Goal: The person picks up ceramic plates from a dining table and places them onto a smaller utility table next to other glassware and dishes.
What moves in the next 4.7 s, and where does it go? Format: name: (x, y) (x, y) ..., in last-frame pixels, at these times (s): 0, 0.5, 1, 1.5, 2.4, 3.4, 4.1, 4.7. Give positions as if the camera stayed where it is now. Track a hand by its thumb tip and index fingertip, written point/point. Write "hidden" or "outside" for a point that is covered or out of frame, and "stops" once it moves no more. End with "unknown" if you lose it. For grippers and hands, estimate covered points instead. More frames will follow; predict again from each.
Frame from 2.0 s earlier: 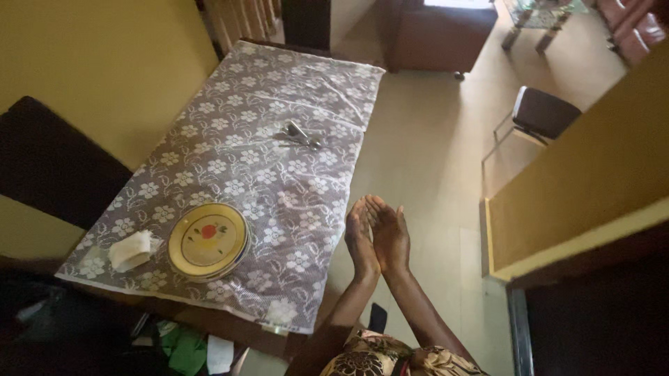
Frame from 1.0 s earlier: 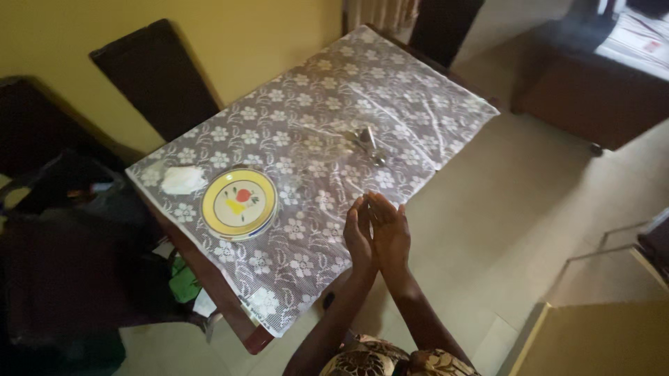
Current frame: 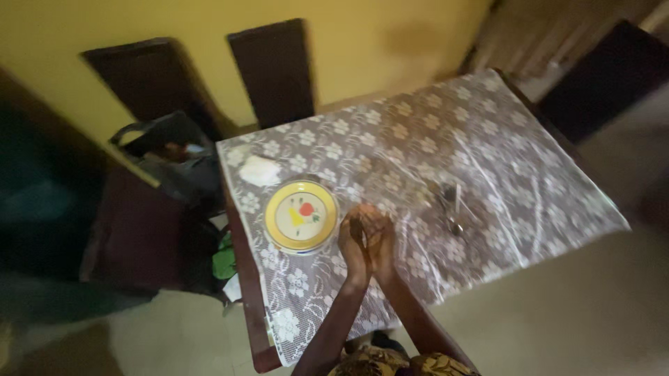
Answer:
yellow-rimmed plate with fruit design: (301, 214) (301, 214) (301, 227) (301, 232) (294, 242) outside outside outside
left hand: (349, 220)/(357, 213) (296, 208)/(300, 207) (276, 228)/(263, 232) (270, 225)/(262, 233) (266, 284)/(263, 272) outside outside outside
right hand: (389, 217)/(374, 215) (327, 198)/(326, 197) (321, 185)/(324, 182) (332, 193)/(331, 186) (333, 194)/(320, 198) outside outside outside

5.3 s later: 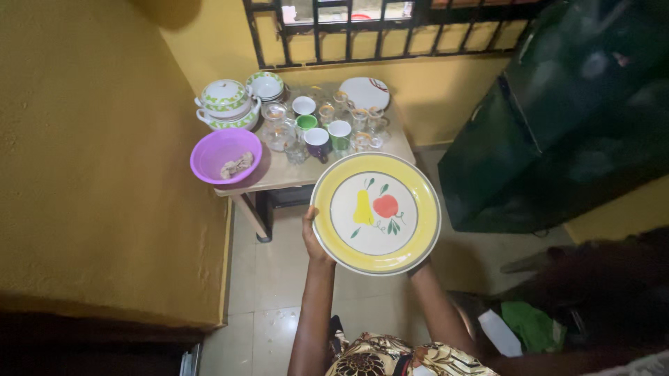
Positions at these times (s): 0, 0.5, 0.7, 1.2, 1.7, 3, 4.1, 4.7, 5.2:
yellow-rimmed plate with fruit design: (375, 213) (377, 190) (377, 183) (390, 151) (403, 134) (392, 83) (372, 71) (366, 72) (360, 85)
left hand: (308, 208)/(329, 193) (315, 175)/(333, 163) (318, 163)/(335, 153) (344, 121)/(358, 113) (366, 95)/(376, 88) (360, 43)/(370, 48) (353, 46)/(351, 47) (354, 43)/(352, 50) (350, 56)/(344, 60)
right hand: (419, 205)/(394, 198) (413, 175)/(389, 169) (413, 163)/(389, 158) (432, 119)/(409, 116) (448, 97)/(426, 94) (435, 48)/(421, 50) (399, 16)/(398, 20) (390, 16)/(390, 24) (385, 39)/(387, 40)

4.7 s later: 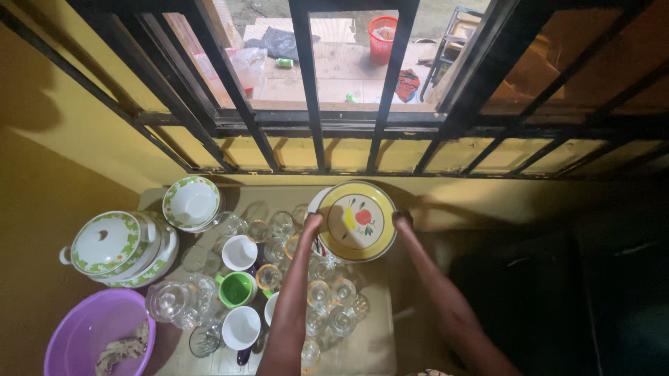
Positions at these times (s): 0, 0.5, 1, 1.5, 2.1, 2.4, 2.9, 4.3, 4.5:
yellow-rimmed plate with fruit design: (356, 220) (350, 232) (347, 236) (341, 236) (341, 236) (341, 236) (341, 236) hidden hidden
left hand: (329, 209)/(329, 212) (326, 220)/(319, 219) (320, 223)/(309, 222) (329, 232)/(311, 225) (290, 277)/(296, 257) outside/(236, 348) outside unknown
right hand: (387, 199)/(387, 207) (381, 220)/(384, 217) (380, 228)/(384, 227) (374, 231)/(379, 230) (329, 273)/(305, 267) (275, 356)/(249, 350) outside unknown

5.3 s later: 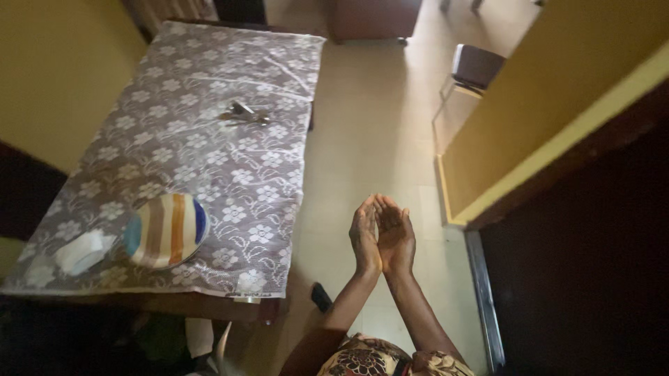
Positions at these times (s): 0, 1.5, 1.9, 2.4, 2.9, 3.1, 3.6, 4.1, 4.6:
left hand: (359, 212)/(370, 199) (284, 92)/(286, 83) (255, 95)/(253, 89) (212, 124)/(208, 120) (171, 179)/(168, 175) (146, 193)/(142, 198) (127, 218)/(124, 231) (130, 219)/(123, 221) (151, 227)/(146, 228)
right hand: (408, 211)/(385, 198) (313, 69)/(295, 71) (277, 69)/(259, 74) (225, 93)/(211, 106) (173, 149)/(168, 159) (146, 157)/(145, 163) (145, 171)/(140, 170) (153, 180)/(147, 172) (139, 168)/(138, 168)

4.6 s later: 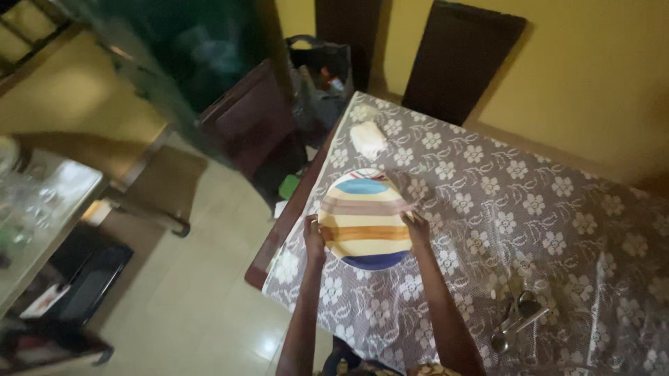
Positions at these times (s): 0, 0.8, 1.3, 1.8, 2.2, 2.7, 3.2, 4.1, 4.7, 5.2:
plate with colourful stripes: (366, 222) (301, 279) (187, 342) outside outside (40, 343) outside outside outside outside
left hand: (318, 221)/(320, 216) (228, 343)/(234, 317) outside outside outside outside outside outside outside outside
right hand: (399, 211)/(407, 208) (339, 241)/(312, 250) (179, 316)/(151, 341) (87, 369)/outside outside outside outside outside outside outside

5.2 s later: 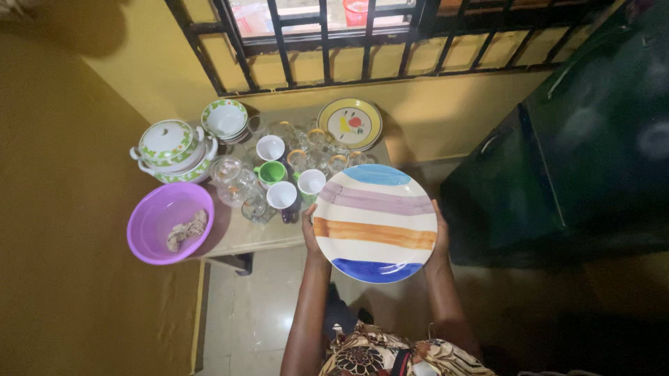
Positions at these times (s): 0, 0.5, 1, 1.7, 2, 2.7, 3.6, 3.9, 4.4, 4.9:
plate with colourful stripes: (374, 223) (366, 171) (363, 137) (362, 110) (362, 104) (357, 114) (358, 115) (356, 109) (342, 113) (342, 113)
left hand: (313, 206)/(332, 195) (313, 150)/(331, 144) (320, 112)/(336, 110) (334, 99)/(332, 104) (331, 101)/(331, 103) (331, 101)/(329, 99) (332, 106)/(329, 102) (336, 112)/(331, 105) (337, 108)/(331, 103) (306, 105)/(308, 99)
right hand: (434, 203)/(411, 197) (420, 157)/(402, 155) (409, 129)/(401, 132) (391, 78)/(387, 82) (389, 62)/(390, 66) (383, 99)/(384, 101) (386, 101)/(387, 104) (382, 89)/(383, 90) (372, 93)/(379, 91) (334, 99)/(319, 100)

